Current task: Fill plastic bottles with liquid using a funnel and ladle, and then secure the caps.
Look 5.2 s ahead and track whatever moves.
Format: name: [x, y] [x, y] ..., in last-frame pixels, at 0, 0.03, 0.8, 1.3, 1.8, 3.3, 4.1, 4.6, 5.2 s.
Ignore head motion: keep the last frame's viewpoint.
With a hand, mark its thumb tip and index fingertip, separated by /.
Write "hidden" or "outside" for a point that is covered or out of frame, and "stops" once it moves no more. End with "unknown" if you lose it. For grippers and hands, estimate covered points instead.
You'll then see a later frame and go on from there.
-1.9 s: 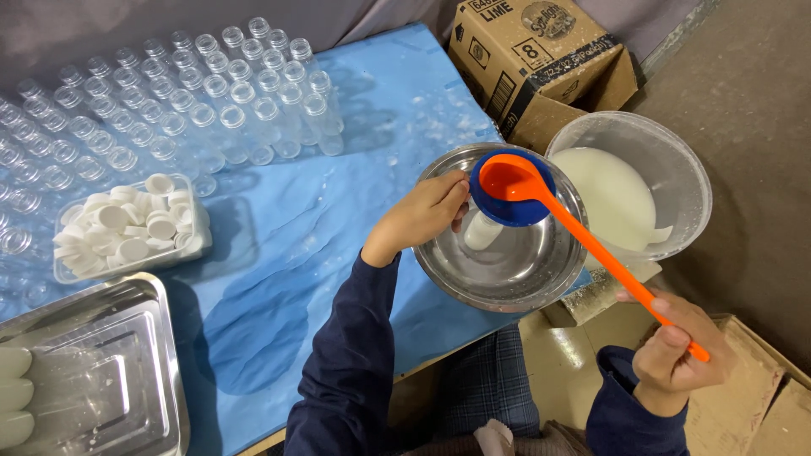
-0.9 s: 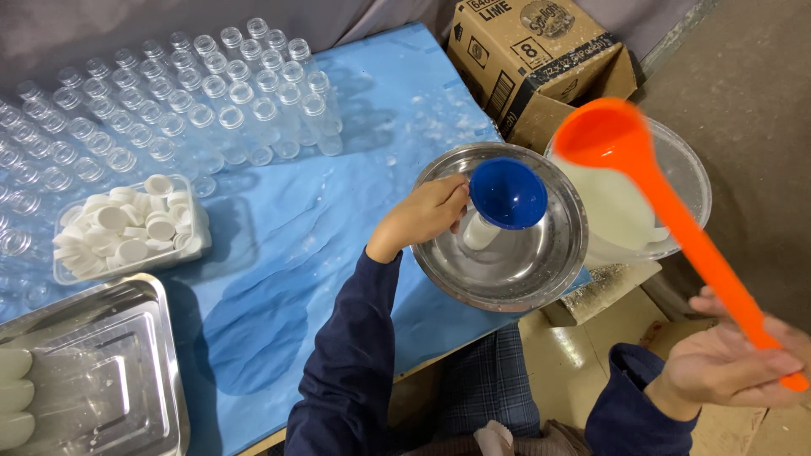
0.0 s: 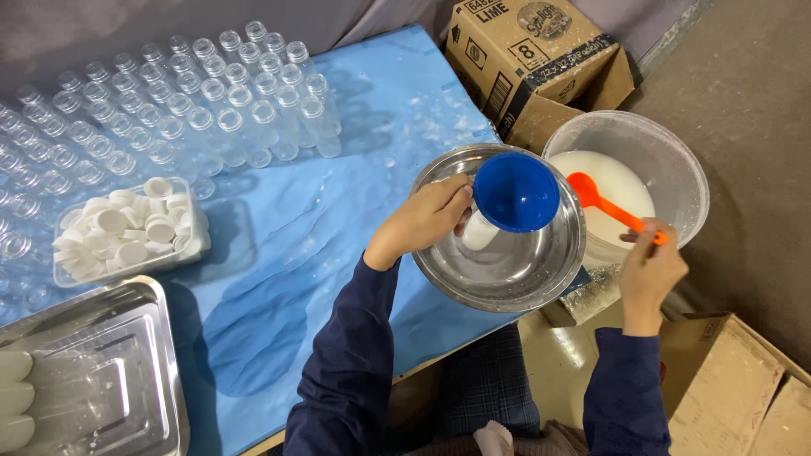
orange plastic ladle: [611, 209] [615, 209] [621, 207] [649, 179] [591, 230] [585, 229] [600, 200] [616, 195] [628, 205]
blue plastic funnel: [516, 193] [516, 192] [515, 192] [505, 195] [510, 210] [507, 208] [510, 189] stops
right hand: [643, 223]/[638, 220] [653, 224]/[647, 221] [689, 233]/[671, 232] [758, 258]/[729, 243] [716, 312]/[692, 299] [686, 308]/[676, 290] [627, 216]/[622, 211] [672, 221]/[661, 213] [701, 242]/[683, 237]

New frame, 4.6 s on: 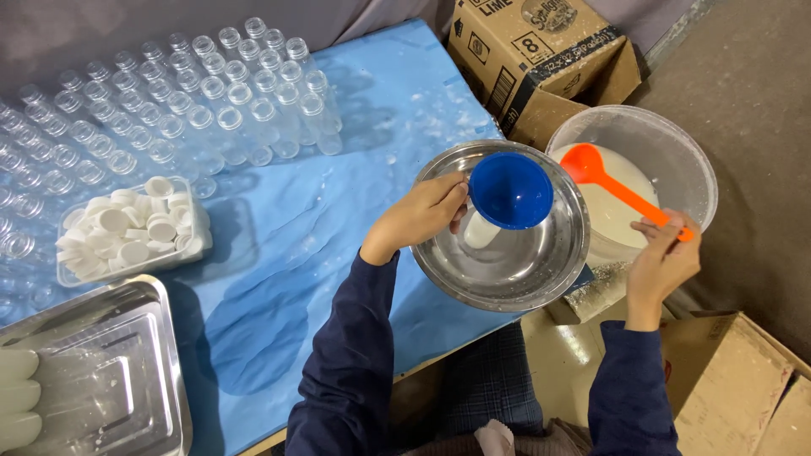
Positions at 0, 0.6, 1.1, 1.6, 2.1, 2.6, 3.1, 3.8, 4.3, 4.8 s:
orange plastic ladle: [621, 191] [633, 202] [656, 186] [595, 224] [589, 225] [590, 227] [591, 225] [593, 222] [593, 225] [617, 216]
right hand: [678, 218]/[667, 210] [707, 240]/[688, 234] [767, 268]/[735, 252] [713, 304]/[685, 292] [702, 317]/[675, 293] [698, 324]/[676, 296] [699, 326]/[676, 296] [710, 328]/[692, 295] [715, 316]/[687, 295] [744, 325]/[729, 306]

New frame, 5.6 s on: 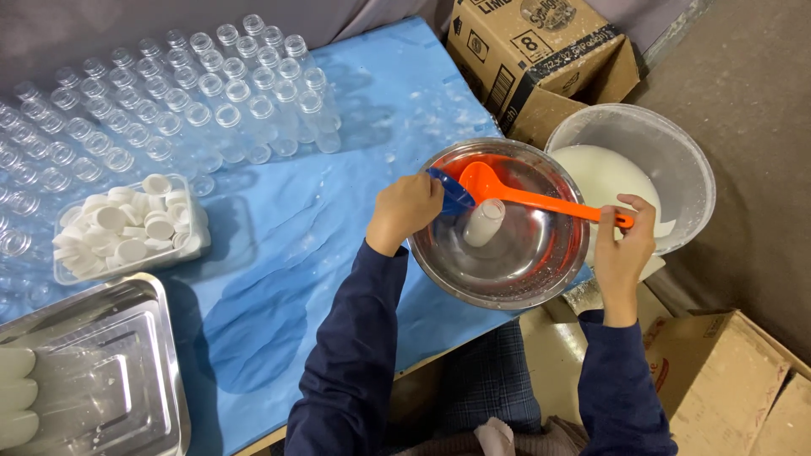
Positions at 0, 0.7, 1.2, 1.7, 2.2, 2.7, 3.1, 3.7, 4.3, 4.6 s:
orange plastic ladle: [539, 200] [522, 199] stops
blue plastic funnel: [451, 193] [465, 198] [469, 229] stops
clear plastic bottle: [484, 223] [489, 226] [489, 239] [332, 308] [271, 307] [277, 304] [278, 301] [278, 302] [279, 306] [279, 309]
white bottle cap: hidden hidden hidden hidden hidden hidden hidden [162, 223] [221, 263] [245, 308]
left hand: [436, 181]/[427, 194] [461, 192]/[441, 191] [459, 272]/[448, 211] [334, 348]/[317, 301] [282, 327]/[255, 295] [285, 325]/[257, 296] [288, 325]/[251, 296] [288, 327]/[253, 299] stops
right hand: [610, 207]/[618, 200] [476, 239]/[504, 196] [470, 243]/[491, 218] [299, 335]/[305, 301] [245, 329]/[247, 299] [235, 267]/[226, 251] [137, 260]/[107, 231] [158, 234]/[149, 218] [231, 277]/[204, 258] [252, 320]/[231, 299]

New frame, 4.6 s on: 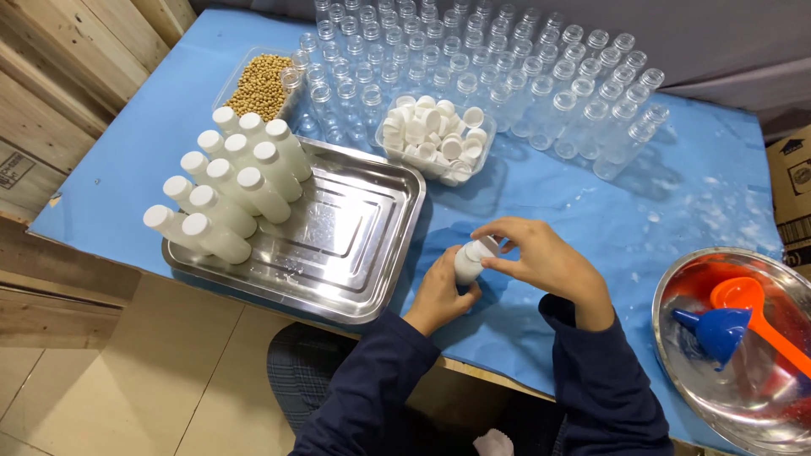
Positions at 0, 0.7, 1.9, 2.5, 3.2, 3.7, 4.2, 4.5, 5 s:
clear plastic bottle: [468, 265] [466, 269] [463, 274] [444, 278] [441, 280] [436, 276] [452, 267] [500, 239] [467, 255]
white bottle cap: [483, 248] [473, 257] [470, 258] [456, 265] [455, 272] [449, 268] [470, 251] [478, 247] [491, 238]
left hand: [476, 285]/[468, 249] [480, 281]/[468, 248] [481, 288]/[470, 253] [468, 273]/[449, 257] [462, 270]/[442, 259] [455, 265]/[435, 254] [468, 274]/[432, 251] [447, 278]/[428, 250] [433, 268]/[427, 244]
right hand: [483, 261]/[476, 234] [473, 272]/[461, 246] [458, 271]/[475, 248] [437, 264]/[475, 264] [434, 271]/[472, 270] [428, 272]/[469, 269] [450, 259]/[446, 252] [518, 218]/[503, 238] [467, 243]/[477, 230]

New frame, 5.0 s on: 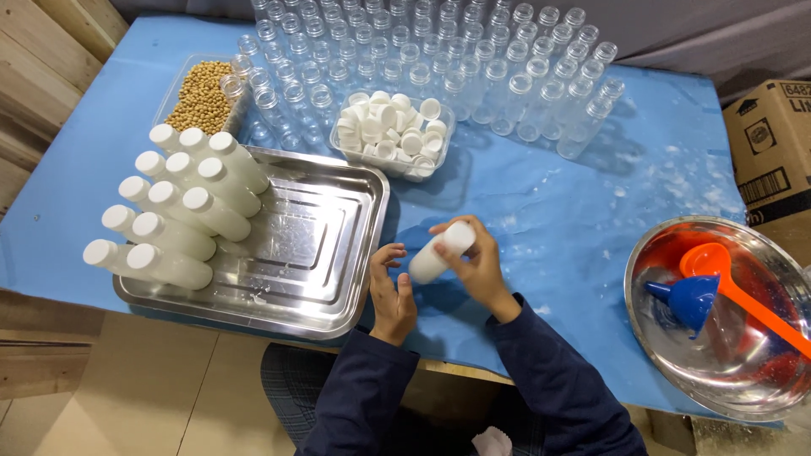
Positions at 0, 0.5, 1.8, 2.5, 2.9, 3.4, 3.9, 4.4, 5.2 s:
clear plastic bottle: [438, 255] [464, 237] [498, 218] [385, 273] [284, 291] [242, 264] [231, 249] [230, 245] [227, 243]
white bottle cap: [460, 236] [503, 209] hidden [396, 256] [273, 272] [228, 248] [216, 234] stops
left hand: [405, 272]/[398, 248] [406, 270]/[400, 249] [410, 267]/[404, 249] [404, 293]/[375, 254] [320, 299]/[281, 267] [269, 270]/[247, 274] [256, 269]/[246, 276] [250, 273]/[246, 281] [250, 262]/[247, 279]
right hand: [437, 243]/[446, 228] [492, 209]/[470, 213] [522, 199]/[502, 209] [369, 268]/[375, 249] [250, 292]/[258, 262] [208, 274]/[233, 248] [225, 266]/[225, 236] [242, 263]/[252, 249] [241, 261]/[256, 251]

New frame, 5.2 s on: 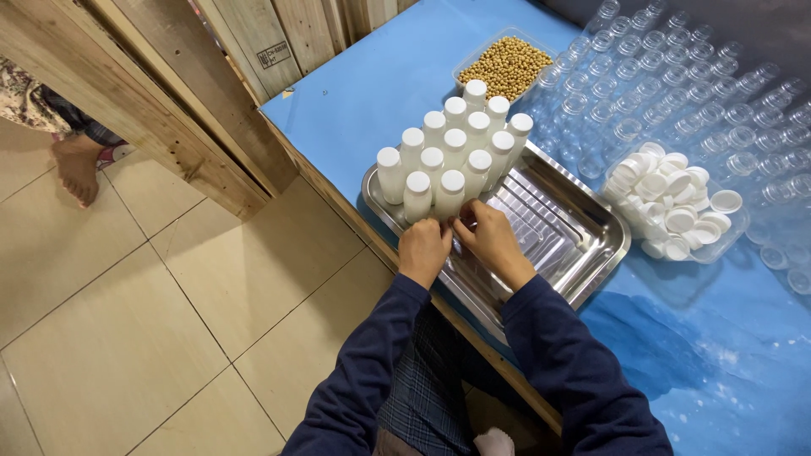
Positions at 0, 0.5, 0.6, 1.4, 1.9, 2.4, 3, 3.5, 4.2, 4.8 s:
left hand: [451, 223]/[437, 234] [456, 238]/[448, 236] [465, 243]/[458, 234] [721, 331]/[727, 302] [807, 334]/[794, 304] outside outside outside outside outside
right hand: [452, 220]/[466, 218] [462, 236]/[472, 230] [473, 244]/[482, 236] [722, 358]/[734, 350] outside outside outside outside outside outside

